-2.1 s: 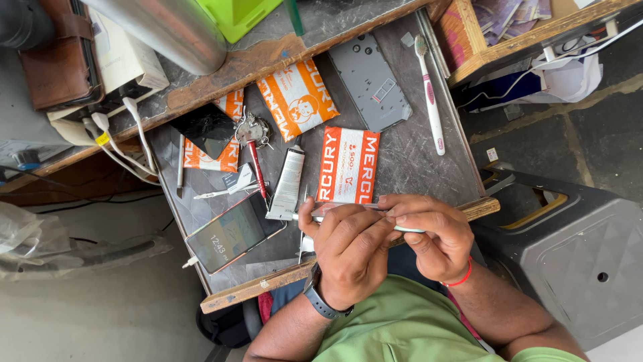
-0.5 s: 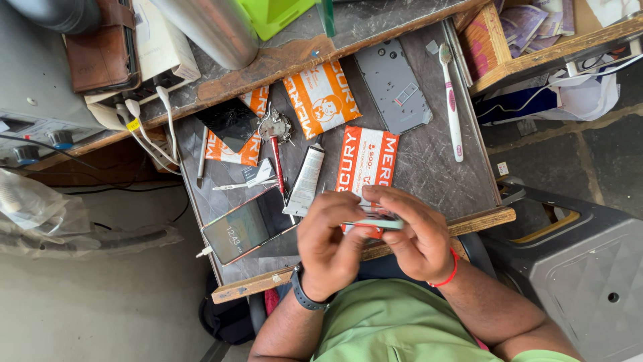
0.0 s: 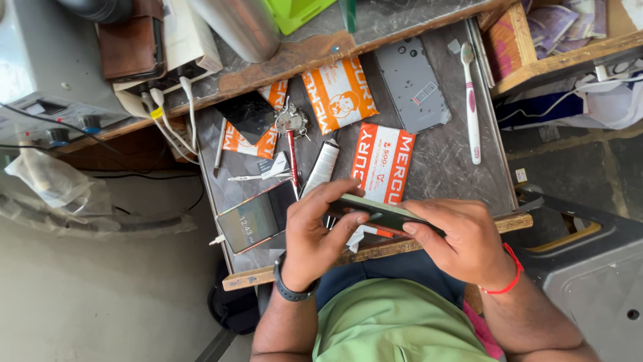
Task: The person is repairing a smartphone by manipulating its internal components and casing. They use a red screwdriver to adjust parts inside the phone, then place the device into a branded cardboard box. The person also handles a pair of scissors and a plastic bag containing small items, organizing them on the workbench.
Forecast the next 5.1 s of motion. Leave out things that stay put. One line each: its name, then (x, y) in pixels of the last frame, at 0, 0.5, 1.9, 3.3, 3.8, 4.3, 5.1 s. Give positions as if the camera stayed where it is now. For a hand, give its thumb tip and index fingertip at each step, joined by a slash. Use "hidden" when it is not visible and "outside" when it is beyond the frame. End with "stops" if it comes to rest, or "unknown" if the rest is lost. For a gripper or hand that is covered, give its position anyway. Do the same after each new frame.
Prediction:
green smartphone with open back and printed screen film: (384, 214) (395, 219) (413, 209) (409, 225) (407, 223) (400, 220) (362, 207)
left hand: (364, 214)/(353, 186) (376, 215)/(366, 198) (375, 211)/(371, 195) (410, 227)/(401, 216) (398, 227)/(390, 209) (386, 219)/(378, 206) (339, 206)/(324, 192)
right hand: (409, 226)/(406, 203) (422, 223)/(416, 207) (432, 220)/(427, 202) (412, 234)/(413, 207) (399, 231)/(403, 211) (398, 229)/(405, 198) (384, 226)/(399, 185)

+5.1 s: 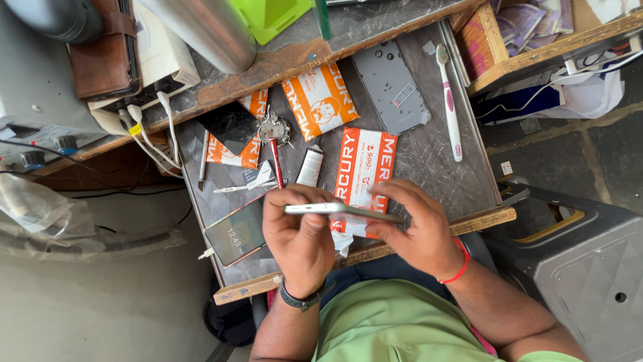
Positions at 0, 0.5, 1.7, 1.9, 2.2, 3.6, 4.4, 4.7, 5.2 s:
green smartphone with open back and printed screen film: (344, 212) (362, 202) (380, 197) (379, 199) (384, 204) (350, 218) (357, 222) (340, 216) (344, 206)
left hand: (319, 215)/(305, 202) (334, 236)/(333, 238) (363, 235)/(354, 213) (363, 237)/(355, 216) (361, 236)/(356, 219) (378, 222)/(333, 187) (346, 210)/(333, 180) (326, 200)/(312, 176) (358, 216)/(298, 170)
right hand: (368, 229)/(378, 188) (397, 190)/(417, 178) (400, 209)/(389, 177) (398, 212)/(389, 180) (399, 218)/(396, 183) (372, 235)/(367, 197) (371, 230)/(367, 202) (378, 251)/(363, 221) (374, 234)/(366, 215)

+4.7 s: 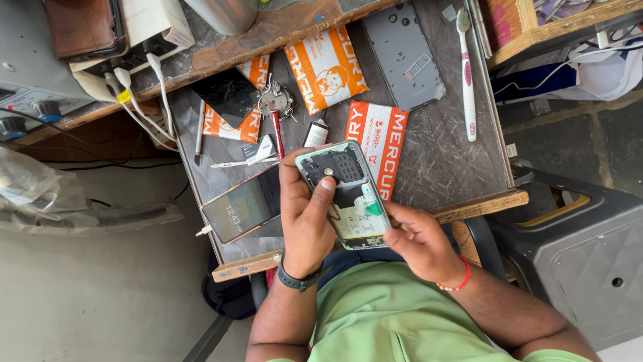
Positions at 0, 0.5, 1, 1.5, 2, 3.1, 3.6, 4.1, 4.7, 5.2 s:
green smartphone with open back and printed screen film: (346, 196) (351, 186) (360, 192) (364, 209) (363, 213) (363, 197) (378, 230) (376, 249) (359, 209) (379, 226)
left hand: (333, 179)/(318, 152) (366, 197)/(304, 145) (374, 218)/(385, 204) (380, 210)/(380, 197) (375, 218)/(386, 204) (387, 213)/(377, 198) (375, 213)/(380, 199) (369, 232)/(383, 215) (375, 235)/(385, 202) (374, 228)/(371, 193)
right hand: (384, 234)/(369, 203) (379, 217)/(372, 196) (385, 241)/(369, 193) (393, 218)/(383, 179) (391, 221)/(382, 178) (396, 222)/(399, 172) (394, 231)/(383, 183) (395, 237)/(373, 190) (397, 205)/(378, 188) (397, 217)/(388, 200)

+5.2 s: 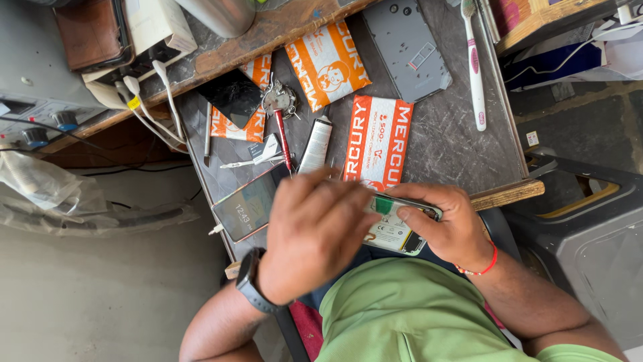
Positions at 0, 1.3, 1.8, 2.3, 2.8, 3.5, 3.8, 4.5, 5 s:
green smartphone with open back and printed screen film: (384, 221) (463, 143) (452, 151) (442, 154) (449, 153) hidden hidden (421, 205) (438, 140)
orange and white Mercury packet: (378, 146) (377, 156) (388, 156) (375, 148) (343, 154) (412, 158) (402, 177) (394, 177) (418, 109)
crumpled white tissue: hidden hidden hidden (359, 223) (359, 223) hidden hidden hidden (411, 218)
left hand: (374, 223)/(369, 188) (365, 199)/(358, 171) (402, 192)/(379, 144) (375, 180)/(337, 125) (318, 172)/(294, 134) (382, 176)/(372, 145) (388, 193)/(384, 171) (359, 228)/(370, 200) (399, 220)/(371, 178)
right hand: (402, 211)/(392, 195) (469, 167)/(474, 131) (453, 171)/(464, 127) (439, 175)/(448, 118) (461, 160)/(457, 109) (423, 175)/(424, 134) (448, 220)/(428, 156) (431, 204)/(419, 179) (441, 140)/(444, 111)

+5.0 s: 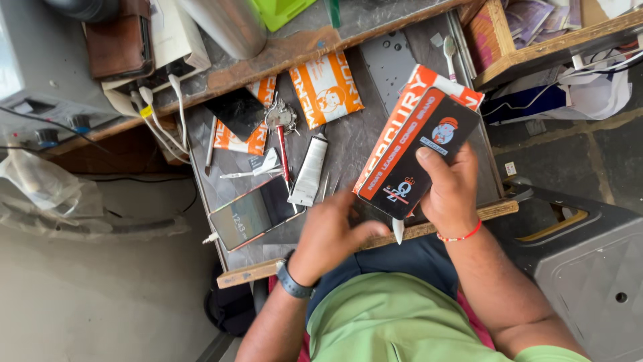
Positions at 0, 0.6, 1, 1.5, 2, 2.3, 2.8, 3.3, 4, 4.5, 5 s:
green smartphone with open back and printed screen film: (420, 153) (464, 178) (495, 196) (386, 205) (380, 212) (381, 213) (383, 214) (384, 215) (384, 213) (385, 205) (379, 202)
orange and white Mercury packet: (404, 126) (463, 148) (488, 160) (374, 156) (371, 157) (373, 156) (375, 158) (376, 159) (374, 159) (376, 150) (370, 147)
crumpled white tissue: (398, 230) (376, 156) (520, 18) stops
left hand: (386, 226)/(361, 187) (374, 159)/(399, 130) (531, 56)/(554, 18) (376, 211)/(371, 183) (368, 218)/(345, 169) (368, 219)/(346, 171) (370, 222)/(348, 175) (370, 223)/(348, 176) (370, 221)/(348, 176) (371, 213)/(350, 165) (367, 210)/(343, 163)
right hand: (422, 152)/(425, 128) (473, 176)/(490, 143) (497, 192)/(511, 163) (419, 208)/(392, 200) (414, 218)/(391, 210) (415, 220)/(391, 213) (414, 222)/(393, 217) (414, 222)/(396, 216) (414, 220)/(395, 214) (415, 211)/(396, 206) (410, 207)/(392, 202)

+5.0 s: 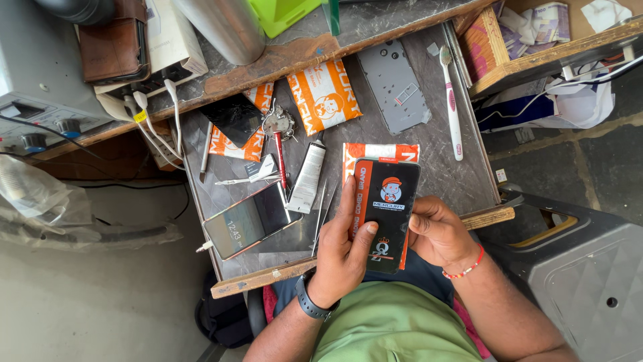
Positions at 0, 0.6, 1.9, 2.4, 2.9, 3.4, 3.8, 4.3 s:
green smartphone with open back and printed screen film: (384, 215) (384, 214) (372, 191) (373, 191) (371, 194) (359, 190) stops
orange and white Mercury packet: (374, 159) (374, 155) (364, 139) (367, 137) (364, 142) (353, 136) (354, 137) (349, 138)
wooden drawer with banknotes: (555, 35) (555, 35) (555, 35) (572, 13) outside hidden hidden hidden
wooden drawer with seed packets and tools: hidden hidden outside outside (577, 48) (578, 58) (566, 87) (545, 94)
left hand: (371, 224)/(347, 176) (372, 221)/(347, 173) (367, 202)/(336, 163) (365, 206)/(338, 164) (365, 206)/(336, 163) (353, 202)/(325, 160) (353, 200)/(324, 161) (351, 202)/(320, 162)
right hand: (415, 219)/(396, 213) (416, 217)/(396, 214) (549, 73)/(572, 56) (505, 55)/(561, 37) (512, 60)/(544, 37) (525, 128)/(534, 122) (540, 168)/(542, 152) (556, 69)/(542, 62)

